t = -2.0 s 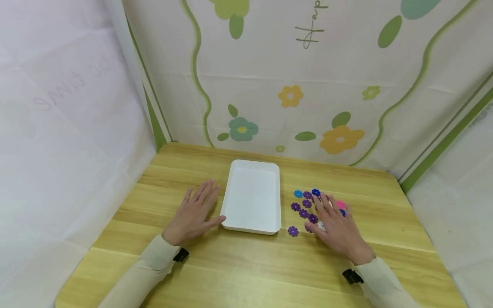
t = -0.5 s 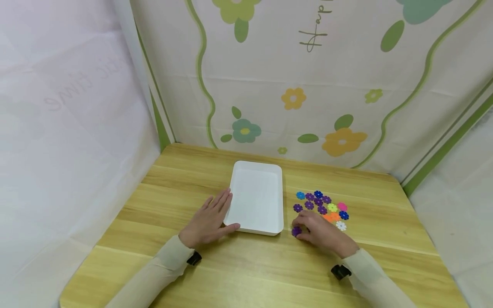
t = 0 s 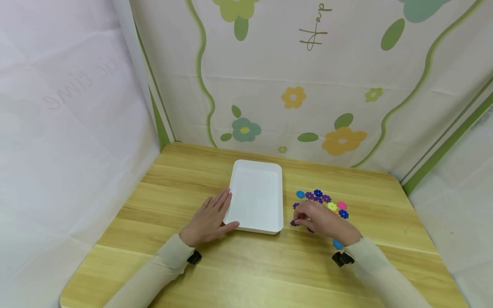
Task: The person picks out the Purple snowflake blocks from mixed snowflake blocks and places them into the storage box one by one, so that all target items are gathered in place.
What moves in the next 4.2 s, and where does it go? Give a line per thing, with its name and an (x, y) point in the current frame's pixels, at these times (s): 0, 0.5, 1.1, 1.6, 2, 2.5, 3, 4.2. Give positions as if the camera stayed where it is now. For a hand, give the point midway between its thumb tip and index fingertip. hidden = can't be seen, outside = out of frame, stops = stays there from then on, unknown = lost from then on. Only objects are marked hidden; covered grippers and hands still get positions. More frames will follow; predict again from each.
purple snowflake block: (294, 223) (280, 210) (252, 203) (239, 214) stops
right hand: (296, 226) (281, 212) (251, 202) (238, 210) (238, 212) (254, 202) (288, 201) (296, 210)

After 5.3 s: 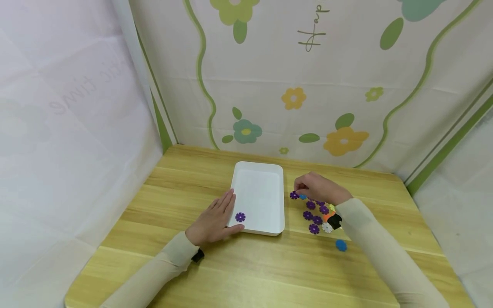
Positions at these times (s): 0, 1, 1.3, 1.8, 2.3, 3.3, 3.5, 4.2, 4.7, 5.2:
purple snowflake block: (294, 195) (248, 193) (242, 198) (243, 203) stops
purple snowflake block: (314, 228) (314, 228) (314, 228) (314, 228) (314, 228) (314, 228) (314, 228) (311, 227) (307, 223) (299, 203)
right hand: (298, 195) (247, 192) (242, 196) (242, 201) (247, 199) (307, 221) (310, 227) (309, 231) (309, 223) (301, 205)

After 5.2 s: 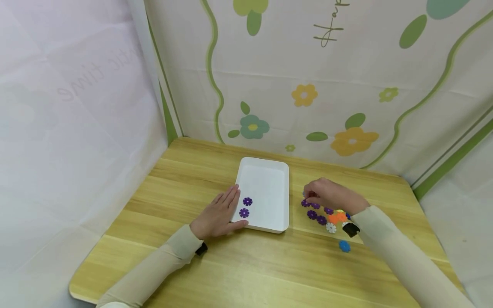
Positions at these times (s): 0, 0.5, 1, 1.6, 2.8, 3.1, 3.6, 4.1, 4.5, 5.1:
purple snowflake block: (306, 203) (281, 190) (257, 184) (251, 189) stops
purple snowflake block: (312, 215) (312, 215) (312, 215) (312, 215) (312, 215) (312, 215) (312, 215) (312, 213) (312, 213) (309, 201)
right hand: (308, 204) (282, 192) (258, 184) (251, 187) (276, 180) (294, 187) (313, 212) (312, 219) (311, 218) (311, 200)

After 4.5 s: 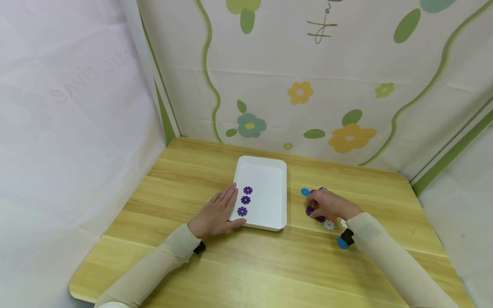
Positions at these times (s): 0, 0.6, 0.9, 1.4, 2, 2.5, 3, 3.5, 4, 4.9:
purple snowflake block: (310, 210) (306, 198) (296, 185) (269, 179) (252, 178) stops
right hand: (309, 215) (308, 198) (297, 184) (269, 177) (253, 175) (251, 178) (258, 174) (293, 184) (318, 210) (317, 217)

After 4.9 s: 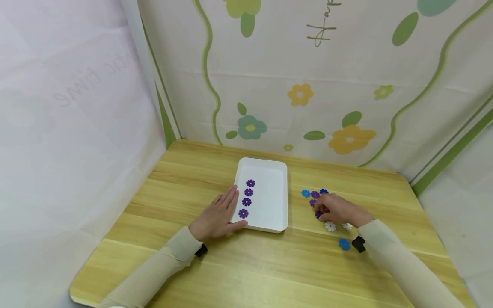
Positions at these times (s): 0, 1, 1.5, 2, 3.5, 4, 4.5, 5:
purple snowflake block: (320, 214) (310, 188) (282, 174) (261, 170) (253, 173) stops
right hand: (318, 218) (312, 188) (283, 173) (262, 168) (268, 168) (300, 186) (318, 203) (315, 206)

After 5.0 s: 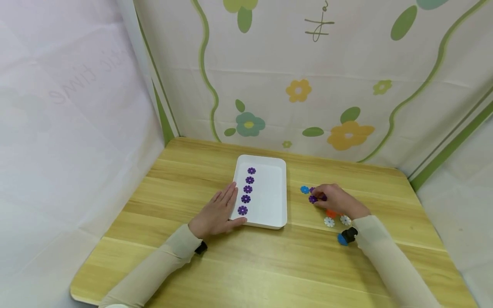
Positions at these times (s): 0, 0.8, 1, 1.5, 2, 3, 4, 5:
purple snowflake block: (313, 198) (313, 199) (314, 200) (315, 201) (311, 192) (276, 199) (270, 213) (270, 214)
right hand: (314, 203) (315, 202) (315, 203) (318, 200) (314, 192) (278, 198) (268, 212) (293, 198)

